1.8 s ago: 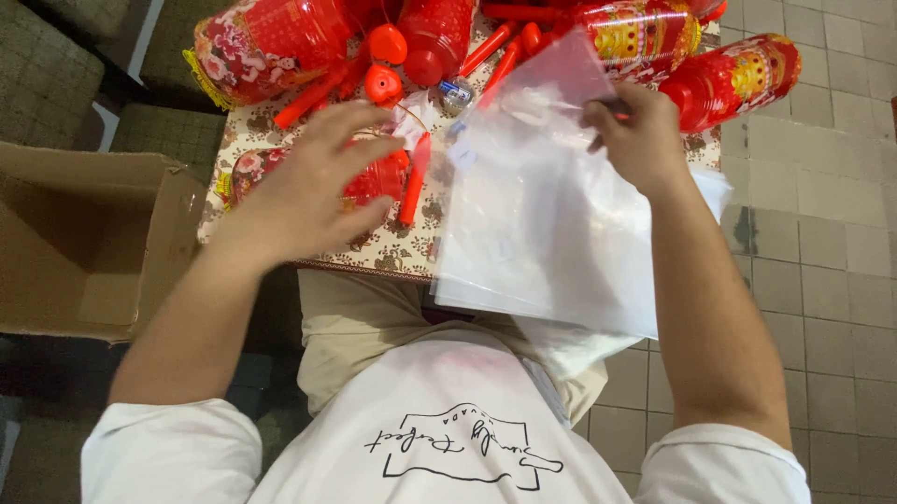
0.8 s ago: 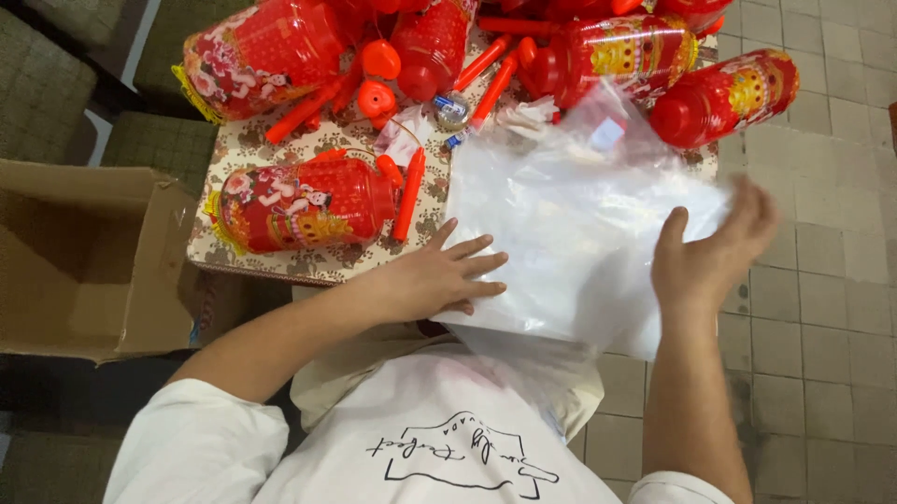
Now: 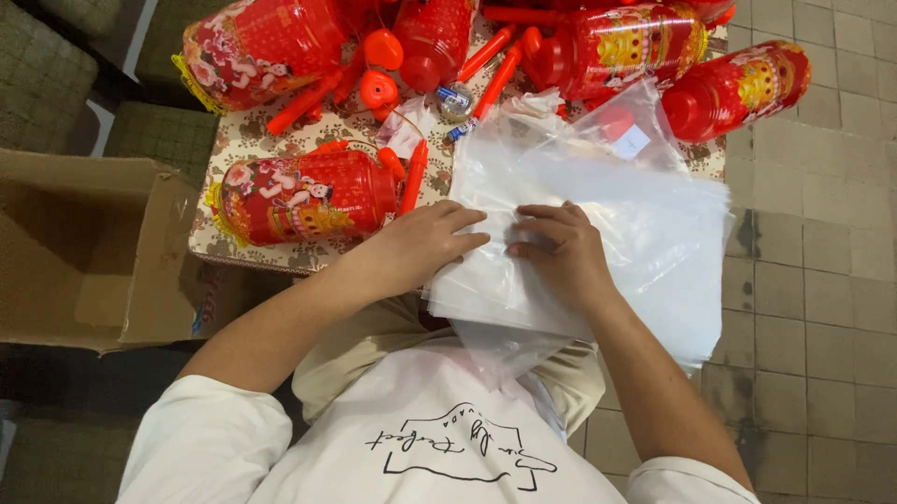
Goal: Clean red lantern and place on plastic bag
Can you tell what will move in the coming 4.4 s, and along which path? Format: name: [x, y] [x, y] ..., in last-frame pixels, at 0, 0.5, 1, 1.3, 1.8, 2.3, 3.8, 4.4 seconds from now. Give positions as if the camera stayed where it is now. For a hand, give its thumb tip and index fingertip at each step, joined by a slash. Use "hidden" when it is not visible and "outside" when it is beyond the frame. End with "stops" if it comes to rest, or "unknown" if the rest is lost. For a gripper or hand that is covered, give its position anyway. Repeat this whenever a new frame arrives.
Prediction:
red lantern with yellow tassel: [306, 197] [306, 197] [306, 197] [302, 198] [291, 207] [301, 221] [349, 202] [372, 217]
clear plastic bag: [561, 235] [568, 236] [582, 228] [578, 234] [570, 232] [568, 216] [568, 233] [568, 235]
left hand: [459, 258]/[482, 242] [424, 181]/[449, 170] [356, 240]/[347, 112] [311, 259]/[325, 146] [302, 259]/[327, 170] [317, 277]/[321, 206] [349, 247]/[374, 180] [379, 263]/[386, 196]
right hand: [505, 248]/[512, 227] [547, 223]/[550, 210] [562, 203]/[577, 174] [498, 240]/[498, 227] [517, 207]/[520, 210] [527, 186]/[530, 185] [509, 202]/[508, 203] [481, 206]/[482, 203]

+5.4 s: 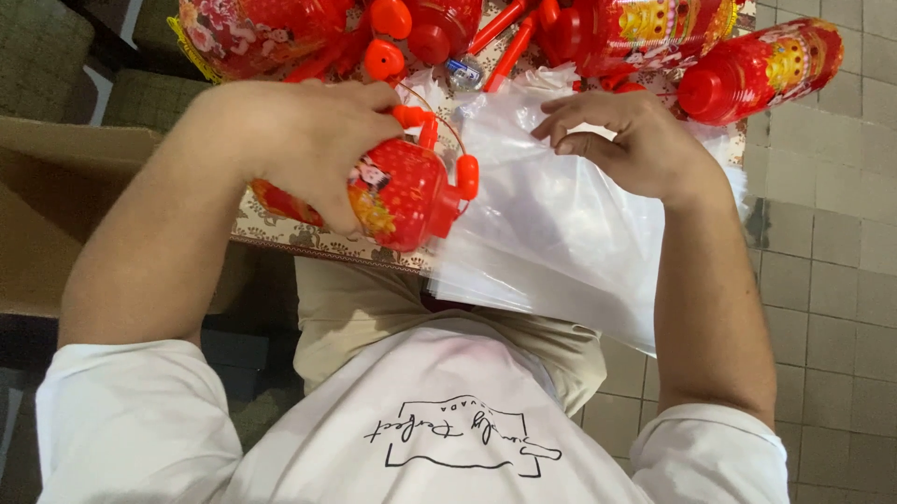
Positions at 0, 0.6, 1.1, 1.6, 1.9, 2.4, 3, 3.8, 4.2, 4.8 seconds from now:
red lantern with yellow tassel: [364, 190] [403, 210] [414, 220] [412, 222] [458, 207] [462, 212] [479, 210] [515, 204] [535, 201] [547, 200]
clear plastic bag: [586, 199] [584, 220] [580, 217] [572, 214] [571, 215] [571, 221] [572, 222] [556, 211] [546, 205] [556, 207]
left hand: [347, 240]/[370, 164] [405, 272]/[411, 181] [429, 246]/[437, 136] [371, 271]/[368, 175] [420, 260]/[419, 158] [369, 208]/[380, 176] [386, 211]/[417, 171] [401, 209]/[442, 179] [441, 205]/[451, 190] [440, 202]/[449, 170]
right hand: [558, 144]/[555, 146] [509, 188]/[513, 182] [497, 188]/[496, 186] [484, 191]/[483, 190] [465, 198]/[466, 186] [453, 278]/[465, 176] [465, 261]/[452, 175] [452, 257]/[434, 169] [446, 250]/[428, 171] [506, 262]/[500, 166]

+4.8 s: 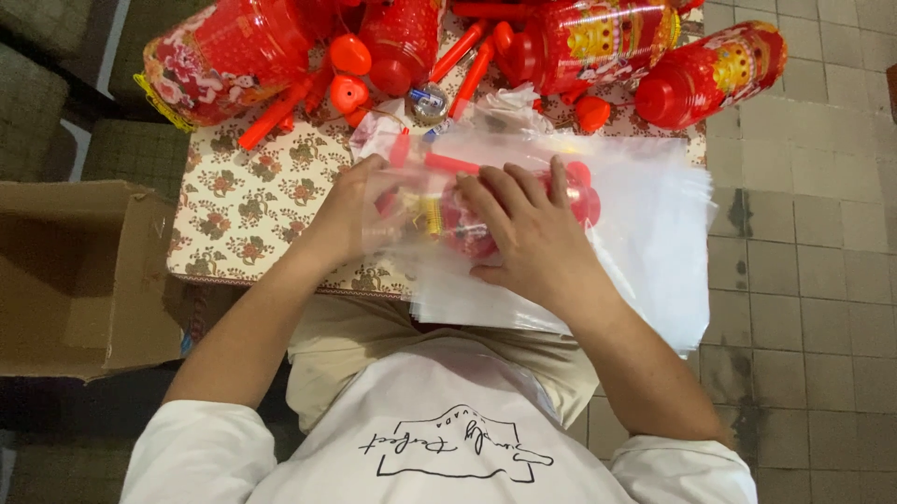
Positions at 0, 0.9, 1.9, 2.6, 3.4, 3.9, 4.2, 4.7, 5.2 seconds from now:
red lantern with yellow tassel: [512, 210] [528, 205] [536, 206] [536, 205] [542, 204] stops
clear plastic bag: [521, 216] [514, 211] [499, 211] [497, 210] stops
left hand: [409, 221]/[415, 189] [430, 221]/[418, 192] [426, 221]/[444, 211] [426, 224]/[450, 215] [429, 223]/[460, 218] [421, 232]/[451, 229] [423, 224]/[448, 212] [417, 233]/[456, 214] [412, 227]/[463, 218]
right hand: [480, 274]/[463, 181] [494, 282]/[486, 166] [490, 252]/[478, 167] [492, 250]/[478, 168] [488, 252]/[472, 166] [491, 257]/[473, 162] [502, 269]/[481, 162] [509, 257]/[486, 169] [510, 256]/[483, 172]

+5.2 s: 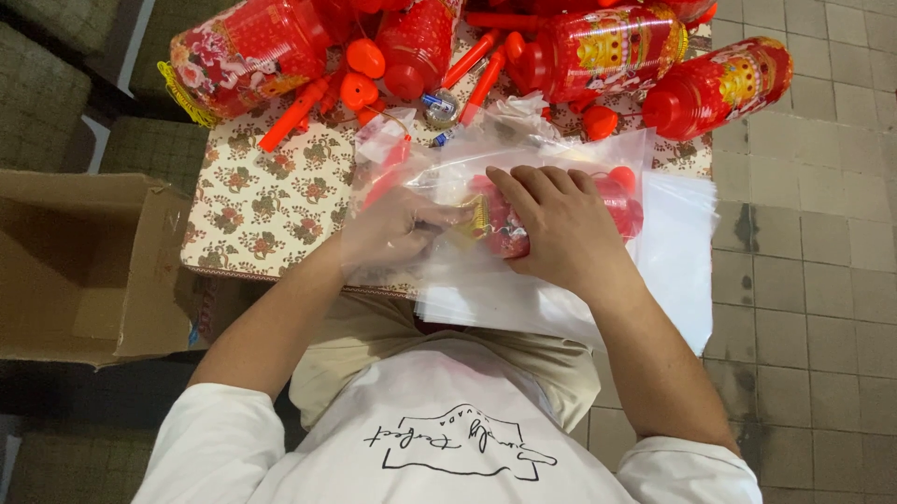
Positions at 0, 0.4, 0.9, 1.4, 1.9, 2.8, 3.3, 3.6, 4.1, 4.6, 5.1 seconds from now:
red lantern with yellow tassel: [555, 213] [556, 211] [520, 194] [482, 195] [479, 229] [476, 225] [478, 230] [475, 246] [485, 272] [441, 298] [440, 307]
clear plastic bag: [500, 214] [495, 213] [477, 184] [458, 153] [472, 168] [507, 158] [507, 158] [501, 165] [491, 185] [467, 217] [469, 229]
left hand: [422, 228]/[473, 221] [432, 224]/[466, 212] [288, 132]/[302, 103] [444, 171]/[439, 125] [419, 159]/[428, 128] [435, 183]/[419, 132] [428, 184]/[440, 190] [401, 200]/[410, 215] [399, 233]/[406, 239] [418, 203]/[418, 226] [372, 217]/[385, 269]
right hand: [517, 260]/[494, 175] [516, 259]/[501, 171] [510, 247]/[547, 135] [442, 230]/[534, 134] [569, 146]/[569, 113] [585, 177]/[577, 192] [586, 181]/[578, 197] [593, 184]/[586, 190] [557, 198]/[557, 208] [529, 228]/[525, 221] [547, 236]/[535, 238]

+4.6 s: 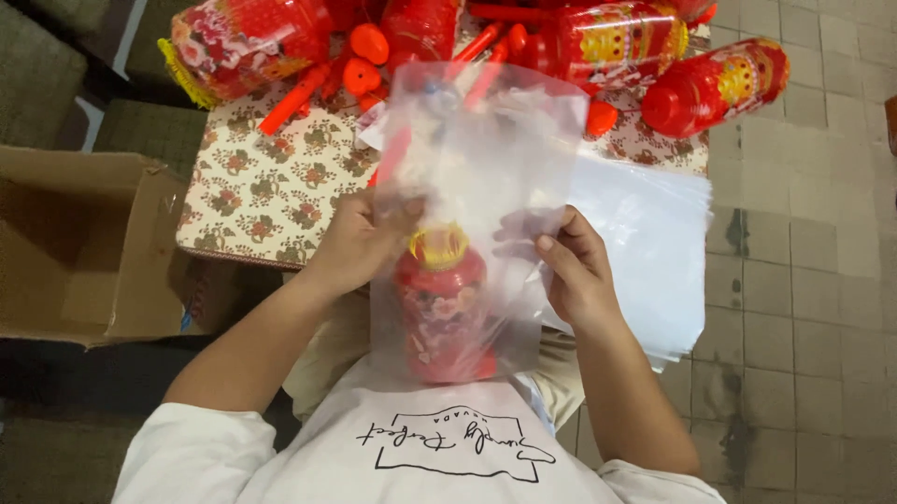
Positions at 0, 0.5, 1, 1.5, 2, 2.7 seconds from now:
red lantern with yellow tassel: [442, 305] [439, 314] [440, 307] [449, 310] [449, 312] [435, 334]
clear plastic bag: [469, 224] [470, 235] [469, 238] [465, 247] [458, 277] [450, 324]
left hand: [420, 208]/[420, 232] [373, 221]/[384, 274] [369, 213]/[319, 143] [367, 215]/[396, 185] [380, 253]/[402, 229] [361, 274]/[420, 290]
right hand: [531, 236]/[528, 230] [548, 244]/[535, 246] [565, 239]/[569, 280] [558, 251]/[559, 220] [544, 288]/[531, 259] [534, 310]/[512, 304]

